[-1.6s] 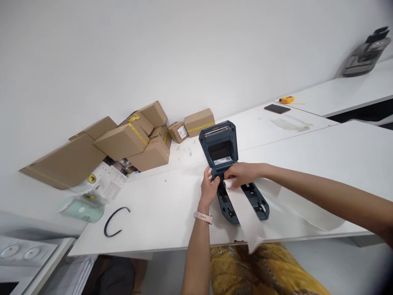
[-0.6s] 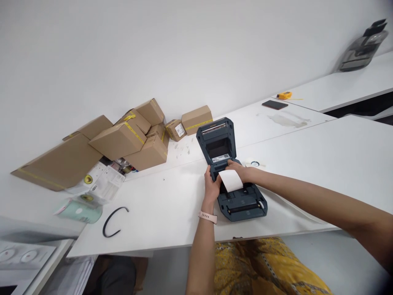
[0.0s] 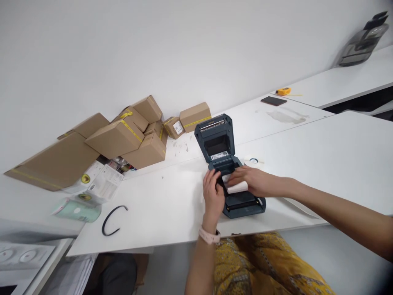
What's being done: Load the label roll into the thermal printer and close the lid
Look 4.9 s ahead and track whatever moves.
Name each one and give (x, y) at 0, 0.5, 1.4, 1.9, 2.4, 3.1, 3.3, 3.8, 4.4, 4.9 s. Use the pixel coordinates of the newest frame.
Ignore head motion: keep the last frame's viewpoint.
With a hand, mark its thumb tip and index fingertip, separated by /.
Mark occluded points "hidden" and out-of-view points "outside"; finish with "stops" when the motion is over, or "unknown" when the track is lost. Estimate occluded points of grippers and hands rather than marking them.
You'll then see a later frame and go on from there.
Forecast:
dark teal thermal label printer: (228, 172) (228, 172) (235, 180) (233, 184) (234, 184) (234, 185) (234, 185) (234, 185) (234, 185) (234, 179)
left hand: (219, 184)/(221, 173) (243, 221)/(250, 214) (240, 222)/(249, 221) (240, 224)/(249, 223) (238, 223)/(248, 221) (258, 214)/(266, 227) (257, 214)/(268, 228) (246, 229)/(254, 238) (245, 212)/(214, 199) (246, 213)/(215, 199)
right hand: (245, 185)/(228, 187) (254, 216)/(241, 209) (241, 149)/(230, 147) (258, 205)/(247, 198) (251, 190)/(252, 175) (253, 190)/(253, 176) (252, 190)/(253, 176) (246, 197)/(236, 190) (246, 205)/(243, 183) (236, 154)/(232, 141)

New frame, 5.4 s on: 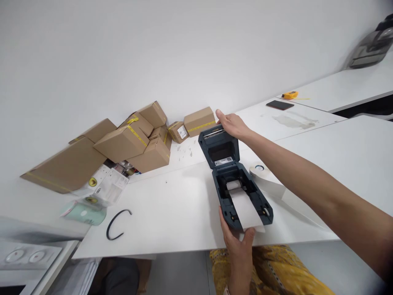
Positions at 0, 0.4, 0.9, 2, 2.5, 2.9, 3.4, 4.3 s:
small narrow white label roll: (234, 186) (234, 186) (235, 187) (278, 159) (281, 168) hidden hidden (282, 169)
large wide white label roll: (259, 170) (259, 170) (259, 170) (259, 170) (259, 170) (261, 170) (268, 165) (231, 183)
left hand: (249, 225)/(219, 208) (248, 225)/(219, 208) (237, 220)/(215, 207) (218, 180)/(211, 169) (219, 180)/(214, 170) (218, 179)/(209, 169) (220, 179)/(209, 169) (220, 180)/(221, 175)
right hand: (214, 109)/(217, 128) (222, 112)/(218, 118) (234, 187)/(232, 186) (282, 162)/(266, 151) (281, 173)/(275, 162) (270, 177)/(256, 163) (271, 177)/(258, 160) (236, 192)/(222, 177)

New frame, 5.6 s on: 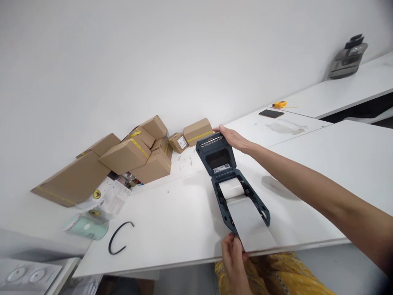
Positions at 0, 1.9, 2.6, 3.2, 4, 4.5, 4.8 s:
dark teal thermal label printer: (231, 182) (238, 196) stops
right hand: (221, 123)/(214, 130) (257, 204)/(257, 186) (268, 215)/(252, 200) (250, 213)/(239, 205) (264, 205)/(254, 186) (273, 217)/(264, 200) (269, 221)/(263, 200)

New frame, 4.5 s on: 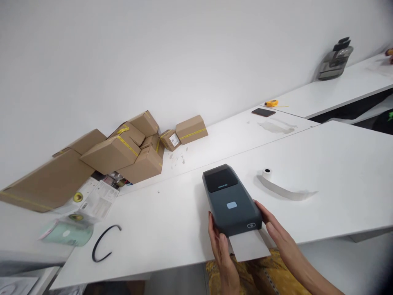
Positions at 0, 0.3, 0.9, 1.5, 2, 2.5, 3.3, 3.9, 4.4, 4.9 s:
dark teal thermal label printer: (230, 200) (230, 199) (226, 193) (222, 182) stops
small narrow white label roll: (267, 174) (267, 174) (267, 174) (267, 174) (267, 174) (267, 174) hidden hidden (267, 174) (234, 211)
large wide white label roll: hidden hidden (223, 192) (223, 192) (224, 191) (223, 191) (252, 169) (247, 175) stops
right hand: (265, 220)/(256, 202) (261, 225)/(256, 202) (238, 188)/(236, 163) (210, 133)/(211, 129) (226, 192)/(214, 180) (227, 197)/(215, 186) (261, 176)/(245, 164) (254, 180)/(241, 165) (269, 178)/(263, 175) (241, 212)/(234, 203)

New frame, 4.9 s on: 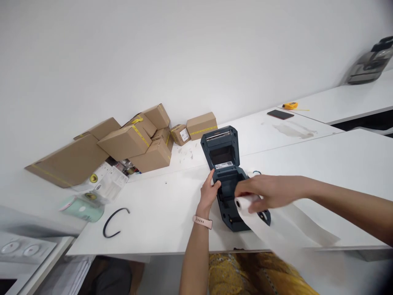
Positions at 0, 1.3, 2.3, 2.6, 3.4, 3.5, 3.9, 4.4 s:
dark teal thermal label printer: (231, 180) (231, 180) (231, 180) (231, 180) (231, 180) (231, 180) (234, 180) (238, 193)
small narrow white label roll: (244, 205) (233, 187) (234, 191) (234, 189) (234, 189) (234, 189) (234, 189) hidden
left hand: (222, 180)/(214, 169) (224, 181)/(215, 170) (241, 212)/(222, 193) (244, 221)/(227, 205) (247, 223)/(227, 206) (247, 224)/(225, 206) (244, 224)/(217, 208) (249, 225)/(222, 209)
right hand: (251, 207)/(244, 199) (228, 185)/(233, 188) (256, 221)/(240, 214) (261, 233)/(248, 225) (264, 234)/(251, 222) (269, 199)/(256, 186) (230, 122)/(223, 127) (263, 206)/(249, 194)

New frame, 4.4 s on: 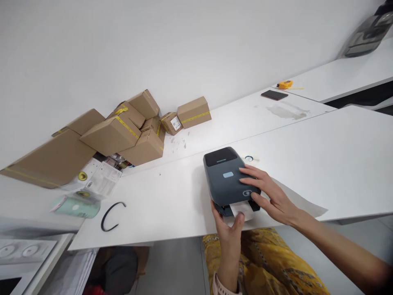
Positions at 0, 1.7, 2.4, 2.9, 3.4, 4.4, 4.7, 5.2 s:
dark teal thermal label printer: (230, 180) (232, 183) (229, 183) (230, 183) (230, 183) (230, 183) (231, 182) (226, 172)
left hand: (241, 211)/(215, 197) (220, 197)/(208, 188) (256, 212)/(263, 219) (255, 215)/(261, 216) (255, 234)/(263, 254) (220, 206)/(209, 191) (208, 198)/(203, 183) (209, 163)/(202, 159)
right hand: (253, 193)/(240, 182) (254, 195)/(252, 178) (262, 189)/(249, 180) (260, 191)/(249, 182) (262, 196)/(250, 184) (245, 201)/(237, 184) (254, 184)/(248, 162) (223, 111)/(215, 117)

